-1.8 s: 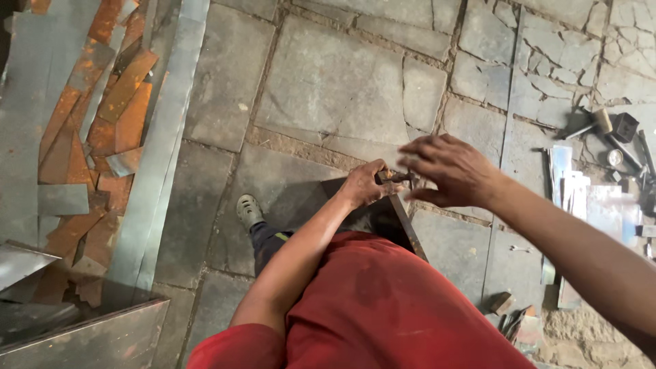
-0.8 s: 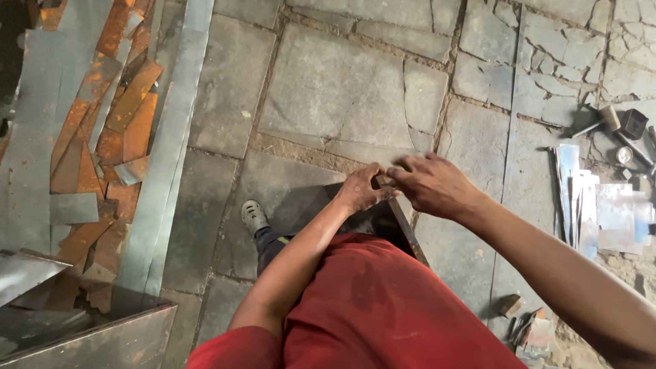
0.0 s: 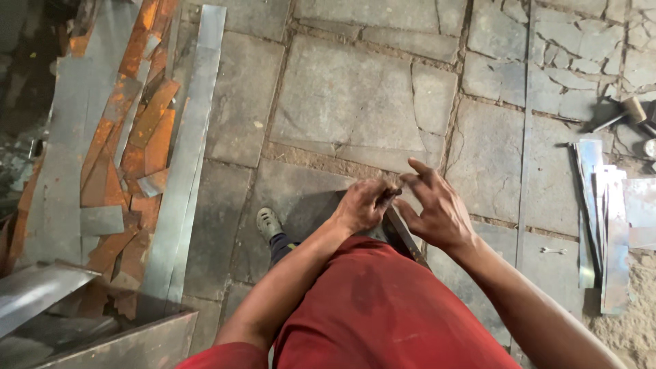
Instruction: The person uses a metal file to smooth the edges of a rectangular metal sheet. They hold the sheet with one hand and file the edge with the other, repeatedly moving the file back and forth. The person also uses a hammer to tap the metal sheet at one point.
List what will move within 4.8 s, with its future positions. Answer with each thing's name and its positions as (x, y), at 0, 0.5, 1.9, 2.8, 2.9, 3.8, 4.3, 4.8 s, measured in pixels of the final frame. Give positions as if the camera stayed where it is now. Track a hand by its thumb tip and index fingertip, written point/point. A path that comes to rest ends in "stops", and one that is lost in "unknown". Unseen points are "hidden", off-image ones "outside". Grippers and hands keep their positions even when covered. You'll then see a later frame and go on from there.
left hand: (393, 199)/(393, 189) (392, 200)/(382, 190) (390, 197)/(385, 188) (387, 196)/(379, 186) (387, 198)/(383, 186) (383, 199)/(385, 188) (381, 203)/(383, 188) (389, 201)/(381, 192)
right hand: (402, 204)/(400, 180) (391, 202)/(398, 182) (391, 194)/(394, 184) (389, 193)/(394, 185) (391, 196)/(387, 184) (388, 195)/(398, 174) (392, 203)/(383, 194) (389, 207)/(389, 183)

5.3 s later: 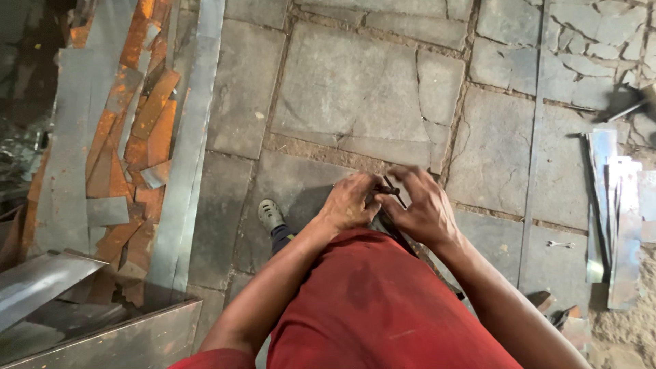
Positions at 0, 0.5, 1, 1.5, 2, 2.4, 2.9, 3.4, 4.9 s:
T-handle tap wrench: (391, 191) (375, 196) (339, 210) (232, 223) (76, 285) (57, 314) (118, 315) (99, 350) outside
dark reddish folded metal panel: (395, 234) (393, 232) (371, 226) (286, 179) (121, 193) outside outside outside outside
gray and pink metal panel with a blue stripe: (138, 340) (138, 340) (138, 340) (138, 340) (138, 340) (138, 340) (138, 340) (138, 340) outside
left hand: (380, 199)/(380, 185) (379, 201)/(370, 190) (354, 211)/(349, 201) (243, 219)/(228, 212) (83, 262)/(81, 272) (47, 298)/(47, 303) (108, 298)/(113, 304) (90, 334)/(93, 336) outside
right hand: (381, 200)/(385, 179) (391, 200)/(392, 181) (372, 235)/(374, 221) (292, 201)/(286, 187) (157, 185)/(155, 179) (3, 210)/(3, 214) outside outside outside

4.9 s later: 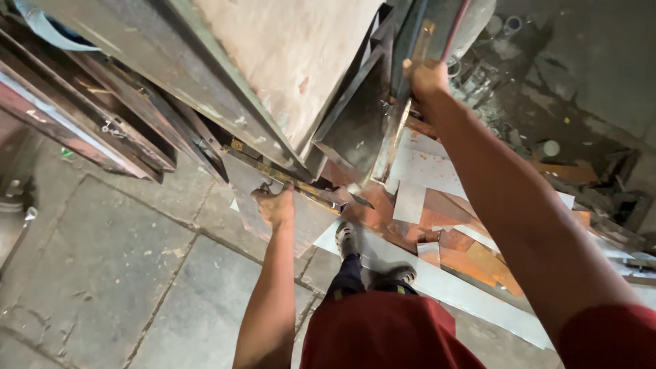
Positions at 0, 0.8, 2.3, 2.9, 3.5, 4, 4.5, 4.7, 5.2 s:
T-handle tap wrench: (265, 190) (253, 206) (224, 313) outside outside (193, 339) (206, 334) (226, 310) (411, 310)
dark reddish folded metal panel: (403, 118) (375, 118) stops
gray and pink metal panel with a blue stripe: (292, 208) (272, 202) (219, 279) (226, 292) (270, 227) (273, 214) (271, 210) (268, 225) (268, 225)
left hand: (291, 178)/(258, 185) (271, 189)/(244, 201) (248, 314)/(233, 299) outside outside/(121, 367) (208, 336)/(195, 328) (221, 334)/(210, 323) (234, 315)/(233, 301) (407, 318)/(407, 299)
right hand: (403, 55)/(403, 62) (304, 195)/(304, 186) (221, 290)/(228, 278) (260, 267)/(252, 267) (302, 143)/(297, 147) (317, 189)/(329, 160) (317, 174)/(318, 162) (300, 224)/(300, 210) (416, 337)/(424, 316)

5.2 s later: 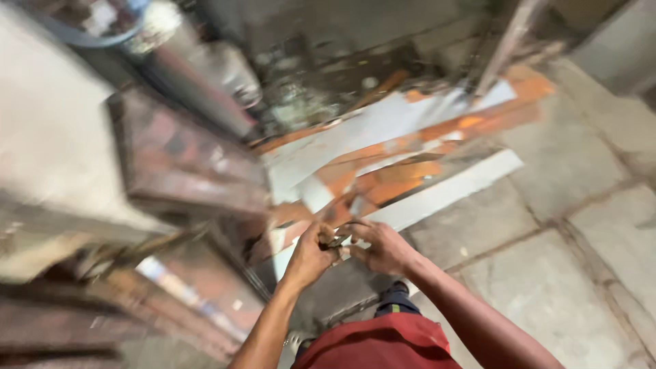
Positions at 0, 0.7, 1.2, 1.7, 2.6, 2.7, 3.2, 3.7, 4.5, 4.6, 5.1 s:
T-handle tap wrench: (336, 241) (576, 104) outside (620, 71) outside outside outside outside outside stops
rust-streaked folded metal panel: (509, 46) (509, 46) (507, 15) (506, 47) (537, 138) (540, 141) (518, 141) (521, 143) stops
left hand: (345, 250)/(333, 239) (556, 102)/(552, 99) outside (517, 43)/(500, 29) (555, 116)/(559, 109) (573, 129)/(573, 111) (617, 147)/(631, 135) (614, 161)/(647, 147) (648, 190)/(652, 186) (645, 187)/(649, 185) (653, 193)/(649, 185)
right hand: (352, 251)/(340, 233) (596, 108)/(598, 102) outside (636, 72)/(632, 76) outside outside outside outside outside outside outside

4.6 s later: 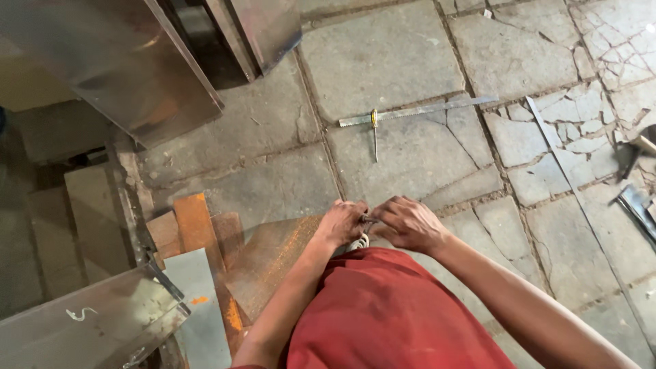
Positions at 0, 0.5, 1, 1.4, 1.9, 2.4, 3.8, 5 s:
T-handle tap wrench: (367, 218) (370, 218) (365, 209) (357, 212) (375, 200) (372, 198) (361, 205) (367, 204)
left hand: (366, 222)/(363, 212) (377, 227)/(364, 215) (363, 217)/(362, 185) (346, 224)/(341, 218) (353, 220)/(349, 212) (359, 216)/(349, 201) (351, 214)/(351, 200) (355, 213)/(355, 199)
right hand: (375, 230)/(373, 209) (378, 222)/(378, 202) (380, 229)/(376, 205) (366, 210)/(372, 197) (384, 211)/(384, 189) (385, 214)/(387, 188) (366, 197)/(372, 182) (382, 220)/(382, 192)

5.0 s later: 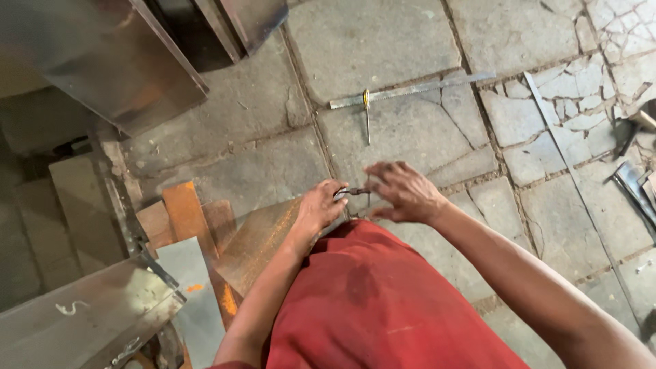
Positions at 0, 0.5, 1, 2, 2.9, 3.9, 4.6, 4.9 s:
T-handle tap wrench: (356, 191) (356, 190) (358, 192) (362, 196) (360, 198) (334, 196) (334, 201) (339, 201)
left hand: (345, 200)/(345, 185) (346, 199)/(346, 184) (346, 201)/(347, 187) (349, 202)/(344, 176) (347, 206)/(346, 180) (341, 210)/(334, 200) (333, 208)/(329, 197) (339, 206)/(332, 198)
right hand: (370, 208)/(370, 179) (373, 206)/(375, 175) (367, 203)/(374, 177) (372, 205)/(376, 185) (373, 206)/(380, 196) (353, 210)/(340, 199) (344, 214)/(337, 204) (347, 208)/(348, 185)

